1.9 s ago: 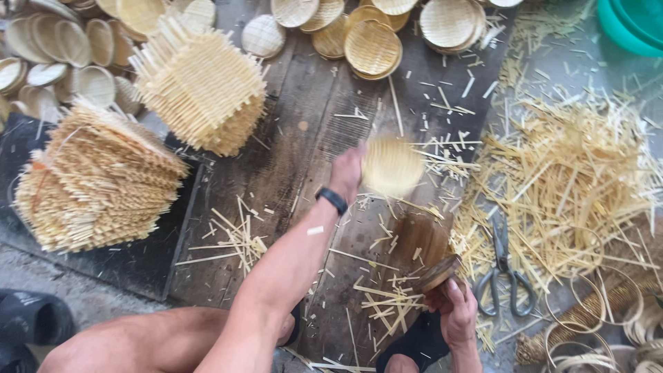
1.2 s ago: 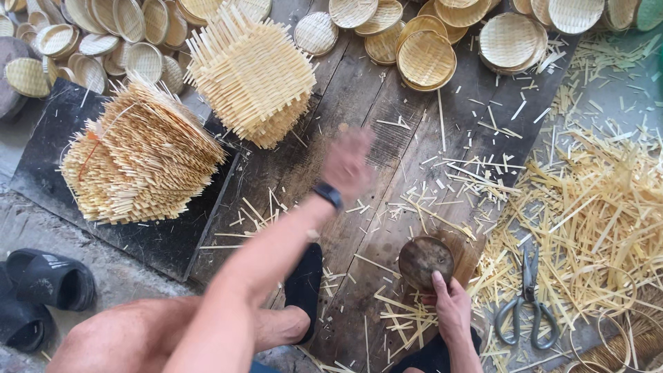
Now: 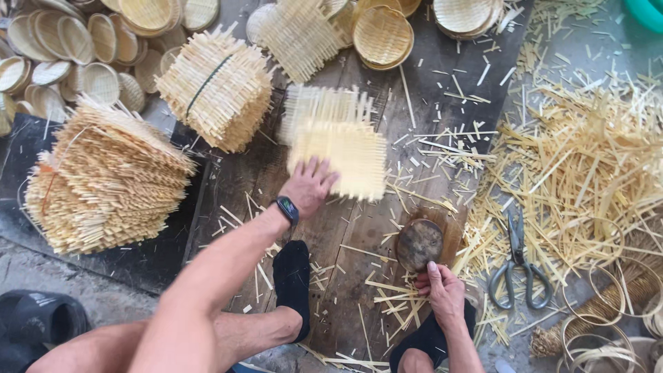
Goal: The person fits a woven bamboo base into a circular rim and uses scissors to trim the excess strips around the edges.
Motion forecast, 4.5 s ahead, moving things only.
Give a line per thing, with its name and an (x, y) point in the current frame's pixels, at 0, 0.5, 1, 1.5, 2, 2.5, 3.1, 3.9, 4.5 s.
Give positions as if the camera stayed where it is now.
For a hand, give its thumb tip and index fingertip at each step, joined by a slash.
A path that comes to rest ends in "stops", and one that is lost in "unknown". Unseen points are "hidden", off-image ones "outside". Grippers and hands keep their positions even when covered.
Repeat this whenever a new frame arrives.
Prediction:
square woven bamboo mat: (298, 33) (298, 33) (308, 15) (428, 238) (420, 247) (413, 241) (417, 242) (422, 246) (418, 241)
left hand: (320, 183)/(337, 164) (320, 108)/(302, 82) (299, 47)/(298, 45) (386, 214)/(386, 217) (391, 232)/(383, 224) (387, 238)/(381, 224) (388, 239)/(382, 228) (382, 238)/(382, 230) (386, 239)/(381, 224)
right hand: (430, 265)/(420, 271) (430, 297)/(425, 292) (441, 342)/(437, 340) (467, 268)/(453, 260) (444, 269)/(439, 265) (431, 260)/(433, 260) (440, 259)/(440, 258) (438, 264)/(448, 259) (437, 266)/(446, 258)

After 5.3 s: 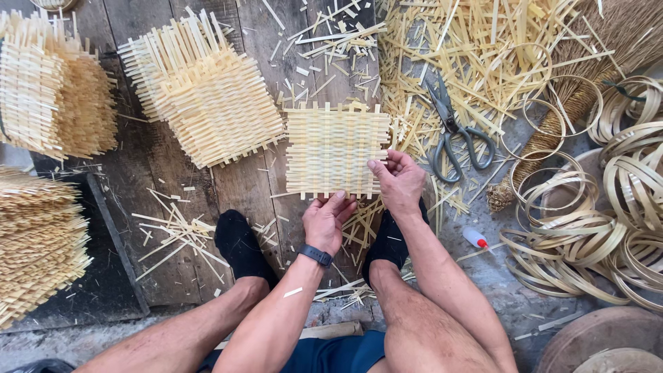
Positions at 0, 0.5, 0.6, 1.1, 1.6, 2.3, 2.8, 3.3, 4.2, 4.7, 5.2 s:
thin bamboo ring: (573, 106) (573, 106) (573, 106) (563, 94) (429, 162) (394, 229) (370, 177) (373, 189) (368, 188) (356, 159) (351, 152)
left hand: (341, 193)/(336, 192) (343, 192)/(336, 187) (346, 195)/(340, 191) (410, 215)/(407, 206) (407, 185)/(410, 159) (382, 137)/(392, 191) (331, 131)/(358, 149) (354, 150)/(352, 162) (348, 146)/(341, 164) (324, 151)/(323, 142) (321, 148)/(318, 139)
right hand: (372, 162)/(382, 153) (379, 158)/(390, 148) (417, 145)/(427, 136) (531, 117)/(533, 115) (445, 165)/(455, 148) (397, 189)/(395, 179) (422, 163)/(401, 159) (411, 156)/(405, 183) (395, 160)/(392, 181) (388, 153)/(397, 145) (380, 152)/(387, 142)

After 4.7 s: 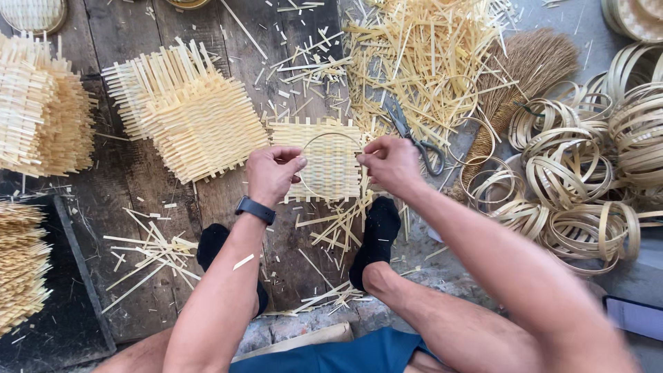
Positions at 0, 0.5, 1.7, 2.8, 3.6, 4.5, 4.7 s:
square woven bamboo mat: (317, 160) (317, 160) (317, 160) (327, 159) (338, 139) (333, 130) (333, 135)
thin bamboo ring: (331, 166) (322, 163) (322, 167) (326, 162) hidden (334, 142) (333, 145)
large metal scissors: (408, 139) (408, 139) (408, 139) (408, 139) (408, 139) (411, 167) (392, 164)
left hand: (303, 158)/(300, 151) (294, 160)/(291, 152) (294, 165)/(290, 157) (324, 134)/(318, 139) (329, 148)/(329, 140) (340, 161)/(350, 130) (343, 165)/(342, 136)
right hand: (362, 158)/(367, 152) (350, 161)/(354, 152) (349, 165)/(353, 159) (345, 159)/(345, 164) (466, 135)/(473, 140) (396, 187)/(410, 183) (386, 181)/(405, 168)

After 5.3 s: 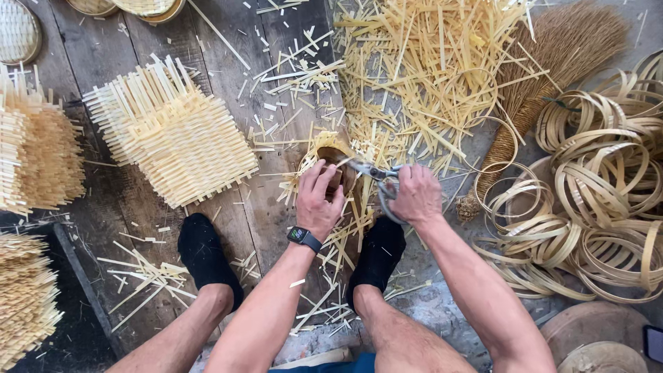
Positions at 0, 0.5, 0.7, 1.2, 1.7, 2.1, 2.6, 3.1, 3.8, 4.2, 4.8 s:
round dark wooden mold: (334, 169) (325, 171) (324, 173) (324, 174) (330, 175) (329, 171) (339, 170) (344, 170) (348, 183) (337, 174) (334, 182)
square woven bamboo mat: (330, 163) (325, 166) (324, 170) (324, 169) (329, 171) (328, 169) (338, 168) (342, 169) (345, 176) (335, 174) (333, 175)
thin bamboo ring: (333, 170) (325, 171) (324, 174) (325, 174) (329, 174) (327, 172) (337, 171) (341, 171) (345, 179) (335, 174) (333, 177)
large metal scissors: (378, 174) (387, 173) (376, 172) (383, 175) (386, 175) (382, 171) (380, 169) (380, 166) (421, 148) stops
left hand: (337, 187)/(331, 166) (338, 190)/(330, 163) (341, 188)/(336, 163) (333, 192)/(341, 173) (335, 192)/(328, 167) (336, 186)/(320, 160) (334, 188)/(339, 156) (345, 188)/(356, 162) (331, 159)/(333, 153) (312, 158)/(316, 160) (323, 177)/(320, 168)
right hand: (391, 184)/(409, 181) (399, 178)/(412, 175) (390, 184)/(409, 177) (395, 182)/(413, 176) (398, 183)/(413, 172) (399, 183)/(416, 171) (395, 186)/(418, 172) (399, 180)/(417, 166) (366, 178)/(367, 170) (360, 180)/(358, 183) (349, 186)/(360, 186)

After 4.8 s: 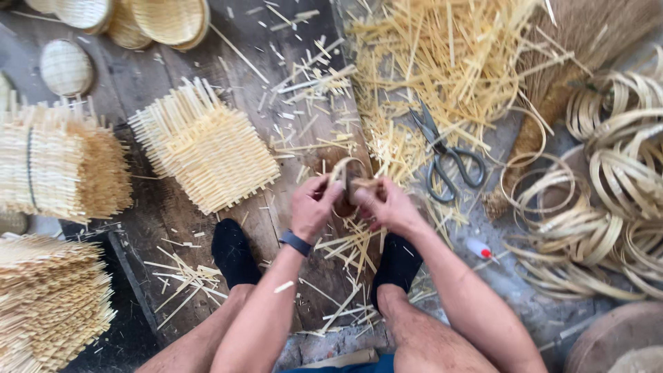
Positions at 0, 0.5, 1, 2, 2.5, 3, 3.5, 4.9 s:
round dark wooden mold: (346, 189) (361, 196) (348, 195) (325, 212) hidden hidden hidden hidden
square woven bamboo mat: (346, 181) (321, 201) hidden hidden hidden hidden hidden hidden
square woven bamboo mat: (222, 162) (222, 162) (222, 162) (294, 170) (325, 195) (328, 190) stops
thin bamboo ring: (346, 183) (321, 201) hidden hidden hidden hidden hidden hidden
thin bamboo ring: (515, 137) (515, 137) (515, 137) (515, 137) (515, 137) (515, 137) (445, 146) (367, 218)
left hand: (335, 184)/(333, 176) (311, 164)/(316, 170) (317, 164)/(327, 179) (292, 210)/(301, 198) (306, 194)/(298, 183) (300, 190)/(280, 177) (361, 176)/(362, 161) (350, 185)/(345, 198)
right hand: (362, 191)/(375, 190) (375, 194)/(371, 195) (372, 197)/(356, 192) (371, 181)/(361, 181) (356, 192)/(360, 188) (440, 160)/(450, 152) (420, 187)/(422, 183) (390, 184)/(387, 209)

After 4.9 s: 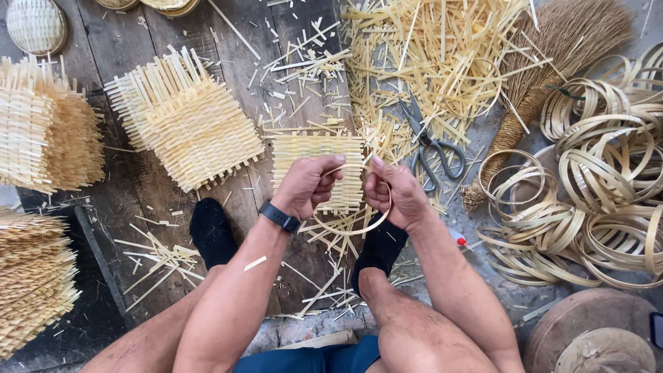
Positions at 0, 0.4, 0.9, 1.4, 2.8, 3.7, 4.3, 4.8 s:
thin bamboo ring: (351, 199) (350, 184) (336, 176) (326, 174) (324, 168) stops
left hand: (339, 162)/(333, 174) (321, 147)/(330, 163) (301, 141)/(301, 160) (290, 156)/(289, 158) (295, 164)/(290, 158) (325, 137)/(323, 136) (326, 147)/(323, 139) (327, 205)/(331, 194)
right hand: (379, 162)/(374, 187) (389, 150)/(379, 176) (383, 165)/(362, 186) (363, 174)/(368, 167) (350, 164)/(354, 161) (316, 196)/(316, 211) (360, 143)/(364, 157) (443, 173)/(452, 165)

